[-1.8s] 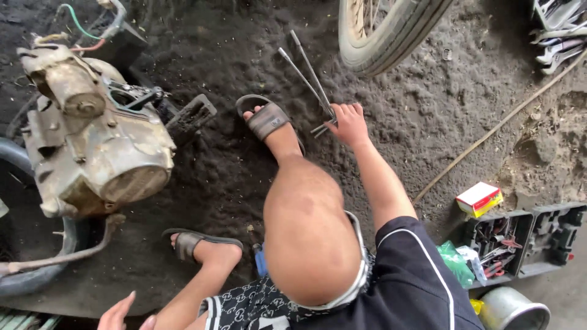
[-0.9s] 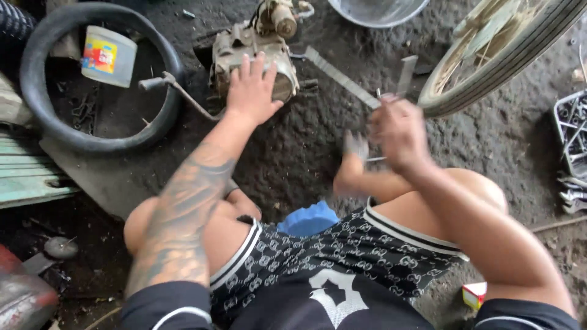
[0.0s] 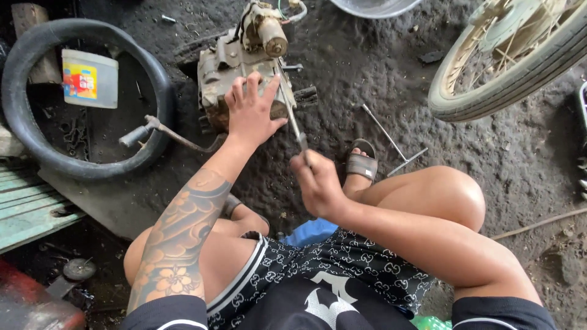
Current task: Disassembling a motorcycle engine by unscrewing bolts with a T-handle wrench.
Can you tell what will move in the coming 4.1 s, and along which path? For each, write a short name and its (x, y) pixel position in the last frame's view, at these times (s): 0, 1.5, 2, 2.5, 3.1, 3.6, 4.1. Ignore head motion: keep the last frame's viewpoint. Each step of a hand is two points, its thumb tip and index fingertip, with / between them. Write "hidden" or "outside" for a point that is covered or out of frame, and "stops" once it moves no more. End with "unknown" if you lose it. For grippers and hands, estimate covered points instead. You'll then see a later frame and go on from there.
long steel T-handle wrench: (293, 117) (292, 165) (292, 142) (290, 139) (298, 122) (287, 119) (286, 123)
left hand: (282, 122)/(276, 80) (279, 172)/(281, 134) (301, 175)/(296, 162) (317, 179)/(303, 165) (333, 183)/(323, 160) (301, 150)/(296, 143) (298, 139)/(293, 135)
right hand: (295, 157)/(300, 176) (295, 190)/(293, 156) (346, 169)/(361, 142) (320, 161)/(312, 126) (310, 167)/(314, 136) (296, 191)/(275, 179) (295, 174)/(296, 149)

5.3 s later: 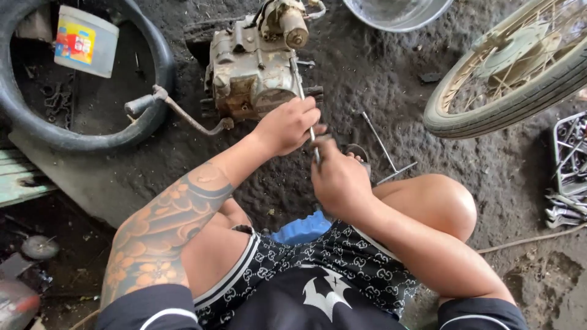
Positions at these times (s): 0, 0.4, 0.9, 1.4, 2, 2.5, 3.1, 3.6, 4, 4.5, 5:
long steel T-handle wrench: (304, 103) (303, 105) (307, 112) (306, 104) (308, 109) (310, 107) (307, 109) (308, 109) (305, 113) (308, 112) (305, 118)
left hand: (325, 127)/(309, 123) (322, 123)/(310, 117) (307, 182)/(293, 149) (325, 172)/(330, 176) (311, 137)/(326, 138) (335, 129)/(331, 139) (330, 129)/(329, 134) (330, 137)/(330, 136) (326, 141)/(327, 136) (324, 136)/(325, 131) (321, 134)/(320, 131)
right hand: (318, 161)/(320, 144) (317, 171)/(310, 143) (330, 160)/(320, 153) (315, 138)/(311, 102) (321, 168)/(308, 153) (318, 177)/(331, 145) (317, 191)/(312, 179) (327, 155)/(324, 143) (347, 169)/(344, 178) (318, 161)/(318, 163) (329, 170)/(301, 189)

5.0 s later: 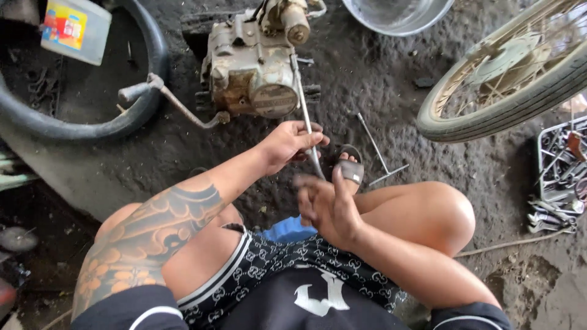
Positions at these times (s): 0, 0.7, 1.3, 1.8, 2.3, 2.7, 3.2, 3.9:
left hand: (322, 134)/(320, 131) (320, 133)/(320, 127) (317, 119)/(319, 116) (320, 120)/(322, 116) (319, 122)/(323, 115) (320, 120)/(325, 113) (317, 128)/(321, 119) (317, 126)/(319, 116)
right hand: (330, 171)/(300, 189) (328, 175)/(305, 187) (305, 172)/(321, 153) (319, 178)/(317, 174) (316, 179)/(321, 175) (320, 179)/(325, 183) (295, 197)/(291, 191) (302, 211)/(319, 180)

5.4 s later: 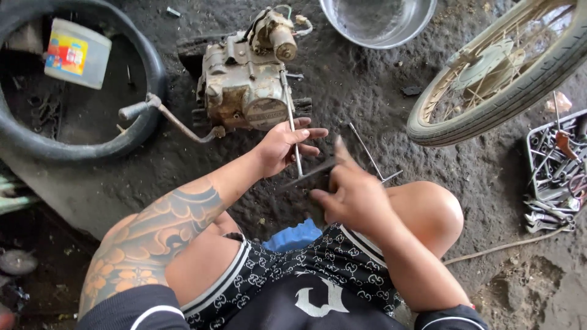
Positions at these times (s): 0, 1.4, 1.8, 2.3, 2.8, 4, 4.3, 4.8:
long steel T-handle wrench: (292, 125) (300, 120) (355, 146) (357, 179) (364, 180) (352, 176) (348, 182) (358, 177)
long thin engine bolt: hidden hidden hidden hidden hidden hidden (346, 77) (356, 47)
left hand: (307, 131)/(309, 122) (316, 137)/(315, 126) (310, 137)/(319, 128) (281, 69)/(278, 73) (282, 89)/(271, 82) (290, 96)/(281, 92) (347, 80)/(334, 84) (360, 46)/(354, 39)
right hand: (304, 212)/(327, 201) (298, 191)/(311, 157) (359, 186)/(368, 179) (335, 201)/(342, 208) (351, 204)/(358, 210) (343, 208)/(351, 210) (342, 214)/(337, 217) (349, 211)/(353, 211)

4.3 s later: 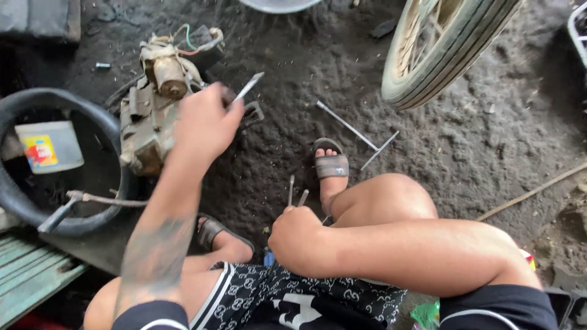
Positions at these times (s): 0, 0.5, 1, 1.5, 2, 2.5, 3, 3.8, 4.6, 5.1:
long steel T-handle wrench: (290, 204) (299, 194) (283, 220) (338, 193) (327, 179) (335, 186) (329, 174) (302, 181) (238, 209) (246, 188)
round metal basin: (280, 4) (280, 4) (280, 4) (280, 4) (280, 4) (280, 4) outside (287, 52) (296, 58) (296, 58)
long thin engine bolt: (248, 87) (276, 23) (255, 57) (268, 53) (265, 46) (249, 45) (261, 63) (283, 94) (298, 45) (298, 45)
left hand: (237, 100)/(228, 109) (275, 23)/(269, 16) (282, 130)/(279, 122) (261, 56)/(260, 47) (258, 53)/(258, 51) (259, 46)/(264, 53) (291, 56)/(285, 55) (292, 119)/(280, 108) (240, 166)/(238, 149) (239, 155)/(231, 141)
right hand: (285, 247)/(287, 246) (295, 238)/(302, 235) (285, 269)/(294, 253) (337, 248)/(347, 228) (340, 213)/(347, 216) (330, 232)/(345, 217) (319, 228)/(336, 203) (310, 201)/(334, 195) (257, 253)/(264, 269) (259, 237)/(261, 256)

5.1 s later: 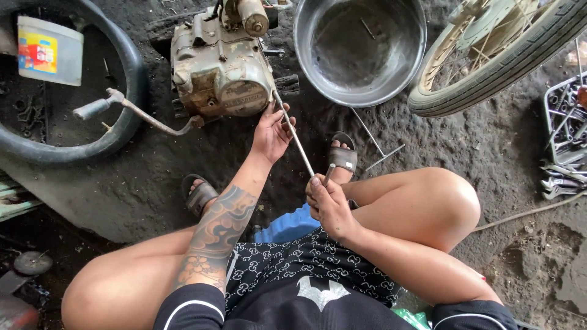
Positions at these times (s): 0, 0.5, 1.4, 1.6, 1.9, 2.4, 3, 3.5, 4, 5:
long steel T-handle wrench: (295, 138) (284, 128) (286, 129) (290, 130) (288, 127) (295, 136) (296, 130) (302, 130) (300, 132) (303, 138)
left hand: (282, 111)/(278, 97) (282, 122)/(276, 109) (309, 175)/(287, 193) (288, 190)/(276, 205) (290, 165)/(296, 175) (313, 143)/(320, 156) (313, 137)/(319, 148) stops
right hand: (314, 177)/(314, 195) (293, 173)/(291, 194) (306, 195)/(305, 198) (311, 196)/(312, 194) (322, 180)/(313, 171) (329, 177)/(349, 145) (304, 207)/(308, 172) (297, 213)/(292, 188) (332, 204)/(335, 177) (329, 210)/(331, 168)

